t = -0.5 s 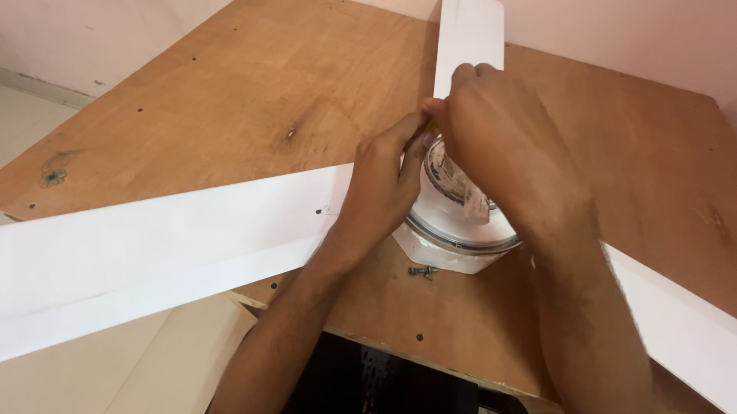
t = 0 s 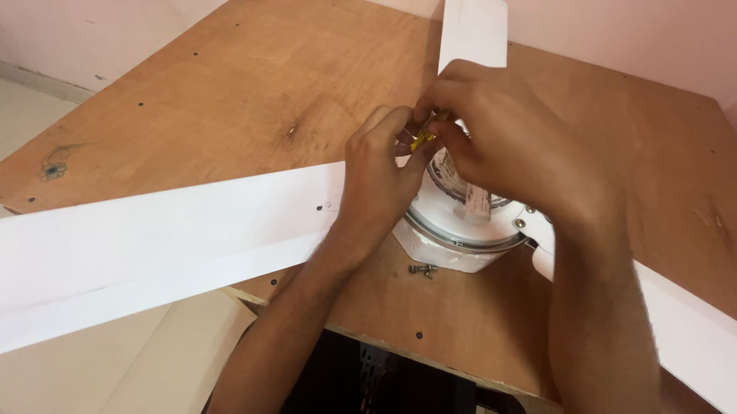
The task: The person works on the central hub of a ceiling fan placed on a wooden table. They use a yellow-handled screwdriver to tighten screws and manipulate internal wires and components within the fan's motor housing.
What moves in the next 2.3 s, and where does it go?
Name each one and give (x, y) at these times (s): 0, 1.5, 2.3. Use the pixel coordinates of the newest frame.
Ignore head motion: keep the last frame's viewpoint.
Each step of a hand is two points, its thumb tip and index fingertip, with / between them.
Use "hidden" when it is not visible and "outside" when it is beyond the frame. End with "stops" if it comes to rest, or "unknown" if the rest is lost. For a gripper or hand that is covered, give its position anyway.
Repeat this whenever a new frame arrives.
right hand: (432, 128)/(423, 109) (440, 125)/(446, 114) (461, 141)/(426, 112)

